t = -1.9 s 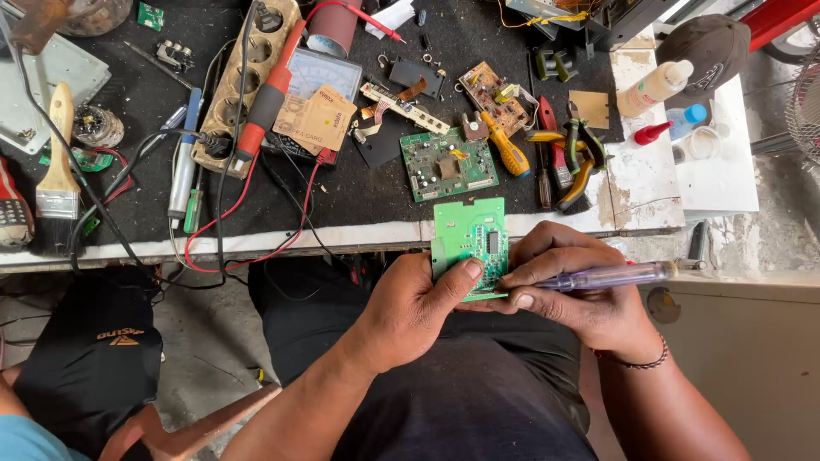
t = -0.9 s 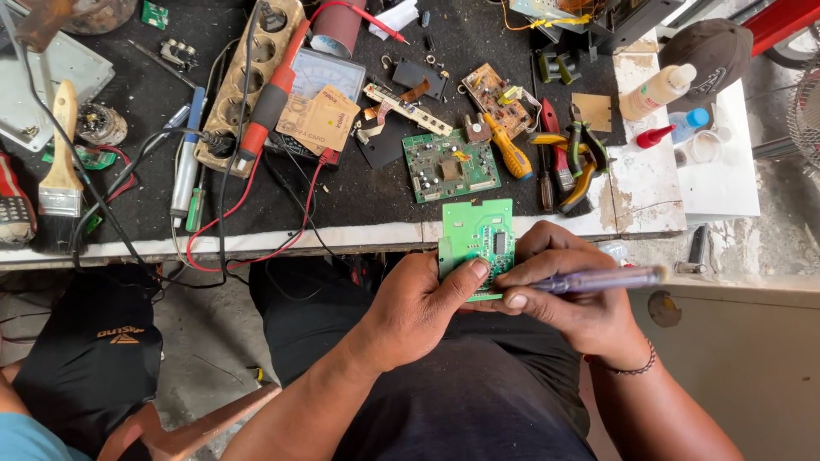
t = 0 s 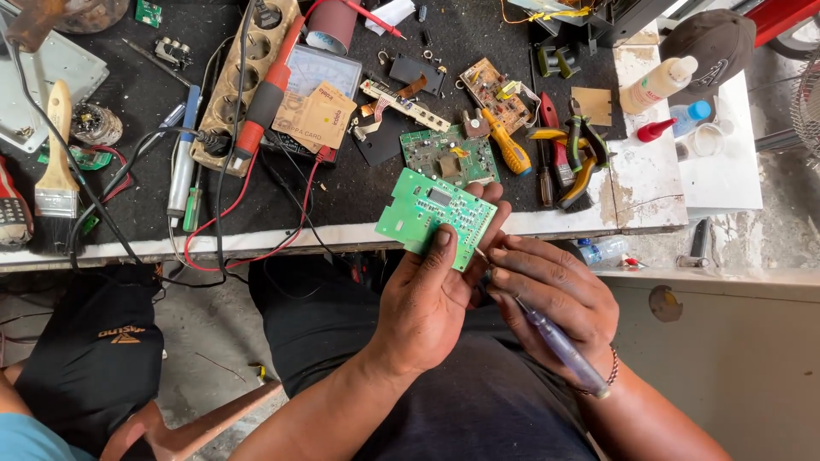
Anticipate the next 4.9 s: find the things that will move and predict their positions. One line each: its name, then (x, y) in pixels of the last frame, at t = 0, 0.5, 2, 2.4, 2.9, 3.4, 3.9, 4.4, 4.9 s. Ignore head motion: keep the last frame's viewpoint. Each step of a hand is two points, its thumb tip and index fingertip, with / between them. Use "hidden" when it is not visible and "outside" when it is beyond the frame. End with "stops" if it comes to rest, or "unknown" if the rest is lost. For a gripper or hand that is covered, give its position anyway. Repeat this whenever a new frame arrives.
bright green circuit board: (436, 219) (428, 228) (426, 238) (433, 238) (435, 240) (437, 245) (434, 244) stops
translucent purple screwdriver: (546, 329) (524, 330) (563, 317) (589, 295) (587, 299) (590, 301) (576, 311) (572, 306) (564, 311)
left hand: (443, 234)/(474, 190) (431, 242)/(462, 191) (434, 253)/(461, 206) (438, 255)/(475, 214) (444, 258)/(477, 215) (444, 260)/(479, 219) (444, 261)/(476, 219) stops
right hand: (497, 295)/(495, 279) (483, 290)/(479, 272) (504, 284)/(506, 272) (530, 273)/(531, 255) (520, 274)/(524, 256) (532, 275)/(542, 258) (514, 280)/(520, 268) (518, 271)/(524, 257) (509, 279)/(515, 266)

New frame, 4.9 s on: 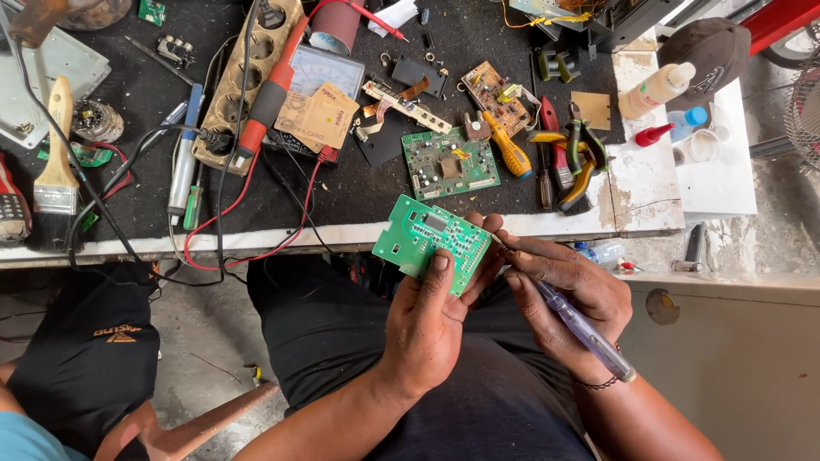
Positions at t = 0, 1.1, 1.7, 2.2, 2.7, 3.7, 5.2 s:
bright green circuit board: (432, 243) (443, 236) (442, 234) (447, 236) (445, 230) (440, 235) (438, 234)
translucent purple screwdriver: (565, 310) (593, 304) (589, 313) (586, 287) (591, 295) (572, 330) (571, 332)
left hand: (442, 258)/(472, 221) (453, 252)/(494, 243) (453, 250)/(490, 242) (462, 253)/(495, 252) (459, 247)/(495, 246) (457, 252)/(493, 235) (454, 252)/(490, 238)
right hand: (511, 278)/(517, 266) (524, 298)/(527, 284) (525, 299)/(526, 285) (534, 290)/(532, 270) (536, 291)/(535, 274) (521, 300)/(526, 288) (516, 298)/(521, 289)

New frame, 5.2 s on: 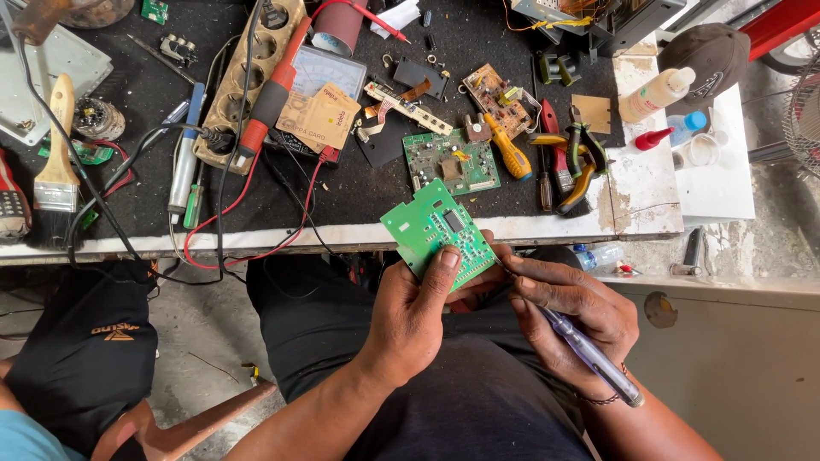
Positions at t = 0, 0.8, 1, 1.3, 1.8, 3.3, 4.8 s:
bright green circuit board: (438, 236) (442, 239) (441, 238) (444, 240) (441, 235) (464, 242) (480, 255)
translucent purple screwdriver: (570, 334) (572, 336) (577, 335) (578, 335) (589, 317) (607, 291) (599, 308)
left hand: (455, 253)/(490, 239) (457, 256)/(495, 247) (459, 257)/(494, 248) (463, 258)/(494, 248) (458, 255)/(495, 244) (476, 263)/(491, 263) (486, 275)/(487, 300)
right hand: (516, 299)/(520, 291) (520, 304)/(520, 291) (519, 301)/(521, 294) (519, 299)/(519, 289) (528, 297)/(534, 281) (538, 289)/(528, 277) (520, 313)/(514, 297)

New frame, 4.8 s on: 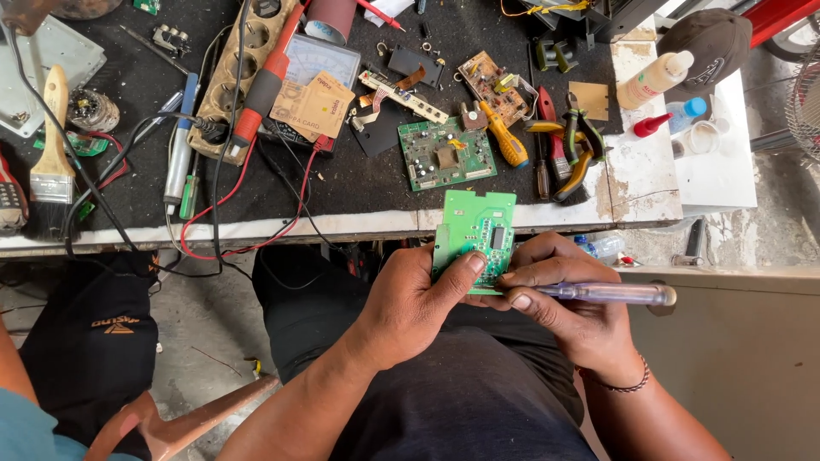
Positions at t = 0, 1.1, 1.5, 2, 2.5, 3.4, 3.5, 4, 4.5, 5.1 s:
bright green circuit board: (474, 241) (477, 238) (478, 240) (479, 245) (482, 247) (440, 214) (440, 213) (443, 220) (437, 225) (434, 226)
translucent purple screwdriver: (593, 292) (592, 288) (589, 287) (603, 287) (590, 292) (563, 312) (560, 314) (583, 300) (556, 309) (567, 303)
left hand: (479, 260)/(481, 286) (478, 256)/(466, 288) (478, 259)/(449, 295) (484, 263)/(504, 276) (484, 264)/(460, 297) (448, 234)/(479, 194) (449, 234)/(481, 195) (450, 241)/(489, 214) (448, 243)/(479, 208) (446, 245)/(476, 208)
right hand: (514, 298)/(508, 282) (511, 297)/(504, 277) (512, 297)/(503, 277) (519, 300)/(511, 284) (505, 302)/(502, 285) (500, 285)/(505, 270) (497, 286)/(503, 274) (512, 272)/(518, 260) (504, 265)/(511, 257) (507, 265)/(514, 258)

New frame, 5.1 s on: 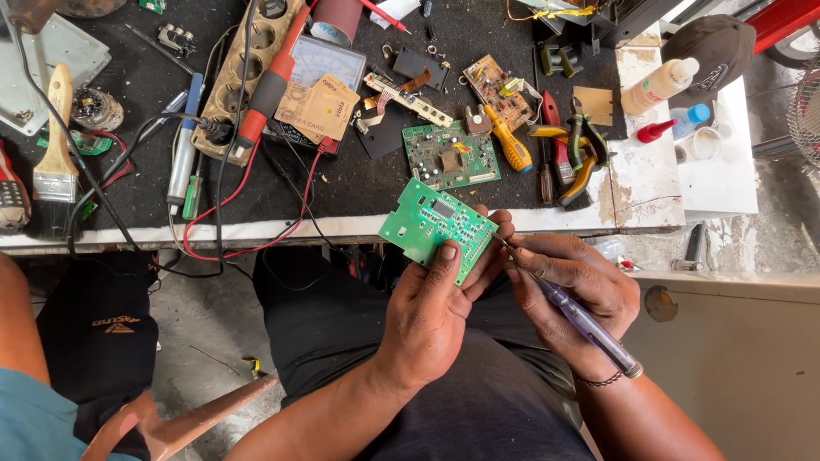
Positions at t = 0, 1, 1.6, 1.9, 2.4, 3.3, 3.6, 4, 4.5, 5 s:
bright green circuit board: (438, 229) (441, 235) (445, 228) (457, 224) (463, 227) (457, 225) (457, 224) (462, 229) stops
translucent purple screwdriver: (571, 309) (592, 299) (618, 281) (607, 280) (603, 275) (600, 283) (602, 288) (605, 287) (589, 275) (603, 272)
left hand: (451, 249)/(480, 211) (455, 257)/(489, 218) (462, 257)/(482, 231) (462, 247)/(460, 267) (467, 250)/(436, 286) (461, 249)/(467, 252) (461, 247)/(465, 250) (465, 251)/(454, 275) (470, 253)/(467, 264) (465, 251)/(465, 264)
right hand: (512, 270)/(519, 263) (522, 272)/(530, 258) (553, 272)/(542, 252) (534, 280)/(529, 263) (528, 278)/(523, 266) (531, 279)/(528, 267) (525, 280)/(525, 271) (523, 285)/(522, 272) (514, 281)/(514, 270) (531, 274)/(525, 267)

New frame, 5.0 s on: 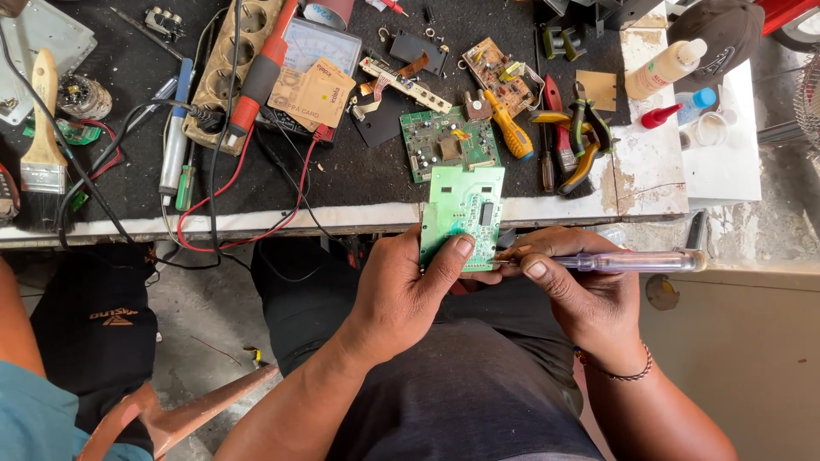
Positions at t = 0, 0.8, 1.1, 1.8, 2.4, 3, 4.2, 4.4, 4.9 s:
bright green circuit board: (461, 219) (478, 228) (464, 222) (471, 222) (466, 220) (472, 225) (437, 212) stops
translucent purple screwdriver: (605, 261) (586, 280) (602, 273) (607, 269) (601, 265) (588, 269) (562, 319) (581, 306) (578, 302)
left hand: (463, 241)/(463, 254) (462, 244)/(452, 283) (445, 235)/(434, 284) (454, 236)/(442, 285) (449, 235)/(436, 282) (453, 239)/(443, 279) (446, 240)/(492, 207) (446, 245)/(495, 218) (445, 246)/(486, 210)
right hand: (531, 264)/(525, 257) (498, 285)/(499, 263) (521, 271)/(524, 260) (526, 271)/(526, 259) (522, 270)/(519, 259) (509, 280)/(507, 263) (494, 291)/(496, 273) (508, 272)/(514, 262) (512, 266)/(517, 253)

